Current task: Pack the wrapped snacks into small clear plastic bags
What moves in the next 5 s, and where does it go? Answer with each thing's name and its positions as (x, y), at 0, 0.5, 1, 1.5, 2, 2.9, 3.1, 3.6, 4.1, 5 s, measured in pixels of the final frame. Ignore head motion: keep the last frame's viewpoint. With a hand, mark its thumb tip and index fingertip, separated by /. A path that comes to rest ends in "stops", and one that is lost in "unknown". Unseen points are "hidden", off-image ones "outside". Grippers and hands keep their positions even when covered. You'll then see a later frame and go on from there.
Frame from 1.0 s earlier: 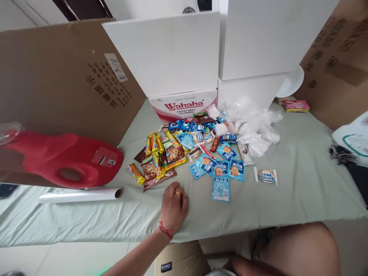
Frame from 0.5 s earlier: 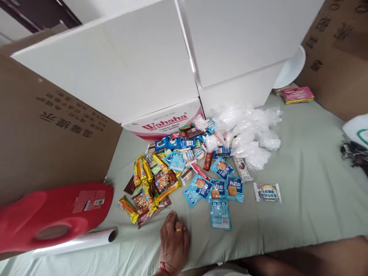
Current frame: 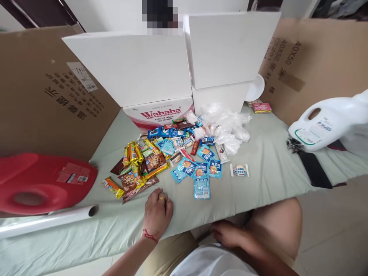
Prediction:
clear plastic bag: (232, 145) (229, 141) (203, 141) (187, 174) (185, 183) (191, 182) (194, 185) (173, 199) (168, 197) (187, 204)
small crumpled clear plastic bag: hidden hidden hidden hidden (210, 173) (210, 173) (210, 173) (212, 172) (195, 145) (195, 145)
left hand: (167, 198)/(168, 199) (165, 199)/(167, 202) (159, 196)/(163, 198) (162, 176)/(175, 178) (161, 178)/(162, 178) (170, 185)/(173, 188) (175, 187)/(178, 188) (154, 199)/(155, 202) (155, 202)/(157, 204) (158, 205)/(156, 206)

